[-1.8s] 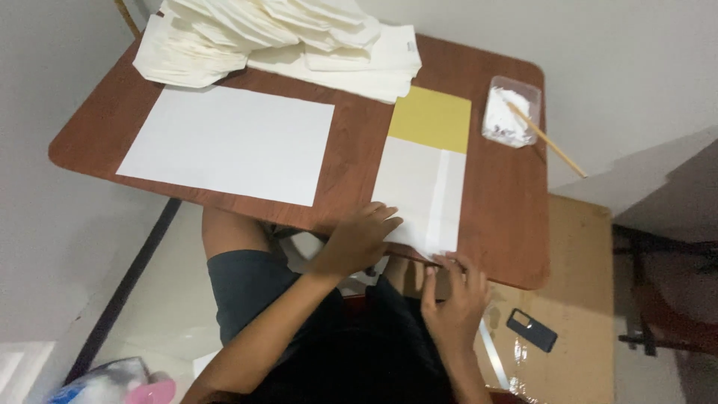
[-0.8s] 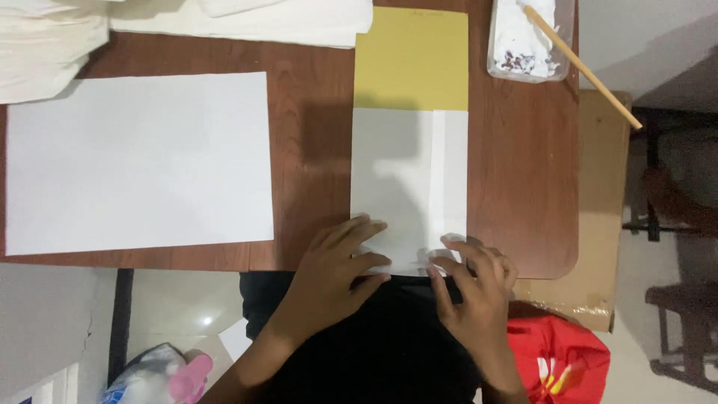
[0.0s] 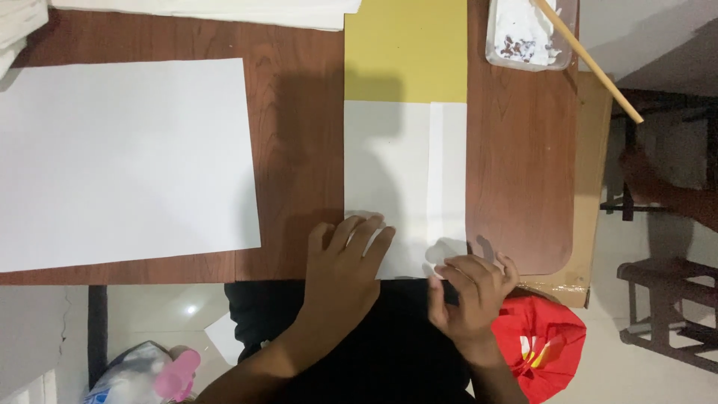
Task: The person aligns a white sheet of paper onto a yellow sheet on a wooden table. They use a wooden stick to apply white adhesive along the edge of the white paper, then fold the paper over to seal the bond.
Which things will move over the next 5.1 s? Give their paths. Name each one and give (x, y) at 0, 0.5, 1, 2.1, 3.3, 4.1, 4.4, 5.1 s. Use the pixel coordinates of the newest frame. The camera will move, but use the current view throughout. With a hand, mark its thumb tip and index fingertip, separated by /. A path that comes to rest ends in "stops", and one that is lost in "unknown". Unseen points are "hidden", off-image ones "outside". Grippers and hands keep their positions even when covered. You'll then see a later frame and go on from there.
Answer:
left hand: (355, 255)/(389, 230) (378, 242)/(406, 206) (404, 242)/(406, 217) (410, 190)/(407, 189) (397, 215)/(417, 176) (399, 254)/(415, 171) (399, 214)/(411, 163) (398, 207)/(415, 162)
right hand: (434, 272)/(440, 271) (433, 253)/(447, 216) (435, 234)/(443, 207) (436, 208)/(442, 212) (429, 189)/(438, 185) (399, 309)/(396, 263) (397, 325)/(394, 292) (410, 246)/(415, 199)

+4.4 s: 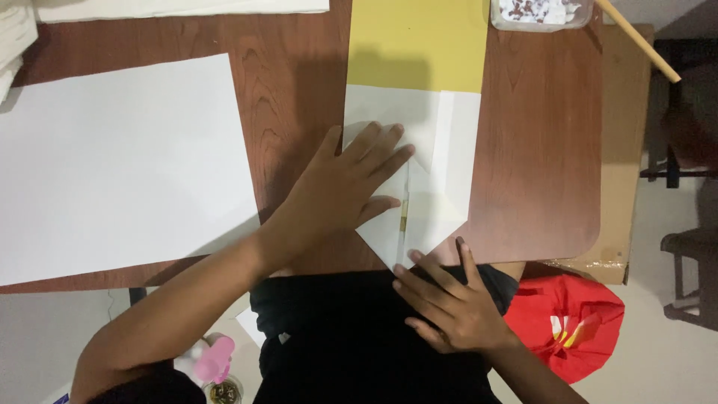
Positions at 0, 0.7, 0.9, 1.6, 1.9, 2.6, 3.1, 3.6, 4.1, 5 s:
folded white paper sleeve on yellow card: (408, 176) (409, 179) (408, 172) (403, 166) (405, 169) (398, 176) (397, 171) (395, 172) (396, 173) (400, 159)
wooden glue brush: (619, 20) (619, 20) (619, 20) (619, 20) (619, 20) (619, 20) (619, 20) outside outside (517, 39)
left hand: (399, 201)/(407, 147) (396, 195)/(412, 146) (396, 190)/(410, 139) (399, 214)/(406, 131) (385, 173)/(405, 133) (376, 176)/(402, 150) (372, 171)/(395, 149) (375, 176)/(397, 147) (375, 174)/(395, 143) (371, 178)/(380, 149)
right hand: (402, 316)/(397, 283) (412, 235)/(414, 185) (406, 227)/(412, 173) (393, 319)/(394, 276) (386, 306)/(382, 263) (391, 246)/(392, 195) (570, 145)/(580, 129) outside outside (565, 6)/(542, 25)

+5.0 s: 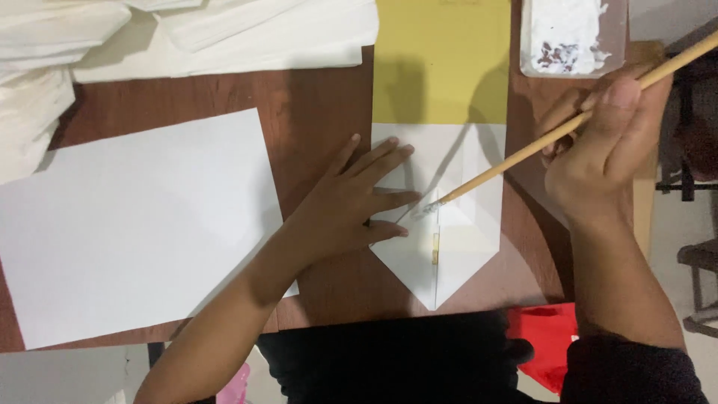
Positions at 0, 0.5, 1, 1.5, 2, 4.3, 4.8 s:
wooden glue brush: (578, 121) (571, 138) (579, 140) (598, 146) (600, 261) (600, 287) (597, 317)
left hand: (409, 232)/(414, 199) (408, 231)/(413, 191) (407, 232)/(413, 193) (405, 228)/(414, 190) (409, 199)/(439, 178) (422, 249)/(431, 182) (419, 250)/(428, 182)
right hand: (623, 85)/(593, 95) (650, 99)/(643, 76) (632, 106)/(619, 114) (671, 125)/(658, 105) outside (666, 319)/(670, 309) (630, 330)/(639, 317)

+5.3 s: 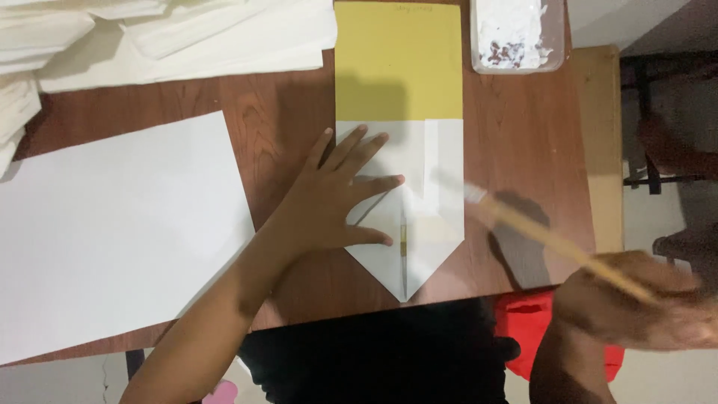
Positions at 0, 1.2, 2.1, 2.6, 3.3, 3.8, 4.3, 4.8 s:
wooden glue brush: (589, 264) (550, 67) stops
left hand: (392, 240)/(399, 180) (370, 216)/(363, 225) (369, 213)/(365, 214) (368, 213)/(365, 214) (366, 221)/(363, 222) (370, 236)/(359, 234) (390, 227)/(362, 231) (392, 234)/(363, 225)
right hand: (687, 284)/(665, 307) (602, 128)/(602, 73) (423, 218)/(428, 211) (431, 213)/(424, 211) (432, 222)/(425, 222) (441, 237)/(426, 230) (402, 278)/(401, 240) (396, 293)/(396, 247)

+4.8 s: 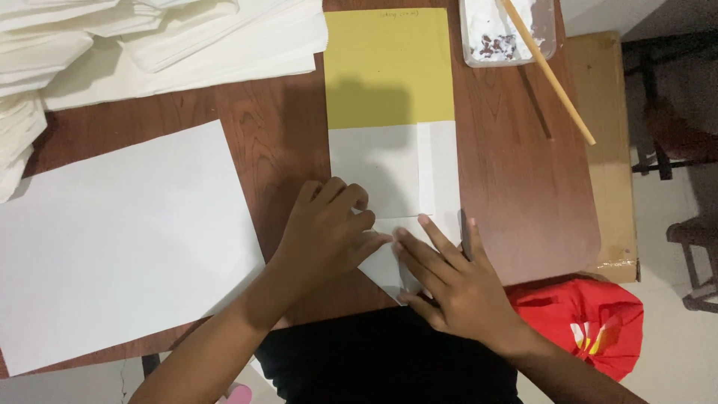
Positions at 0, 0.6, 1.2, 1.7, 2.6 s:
folded white paper sleeve on yellow card: (397, 210) (399, 217) (405, 211) (403, 213) (395, 195)
wooden glue brush: (543, 63) (543, 63) (625, 24) outside (523, 339)
left hand: (389, 233)/(360, 226) (379, 225)/(365, 224) (386, 237)/(391, 208) (389, 226)/(397, 191) (384, 215)/(393, 158)
right hand: (396, 292)/(394, 246) (627, 136)/(662, 106) (649, 33)/(634, 28) outside (540, 356)/(545, 348)

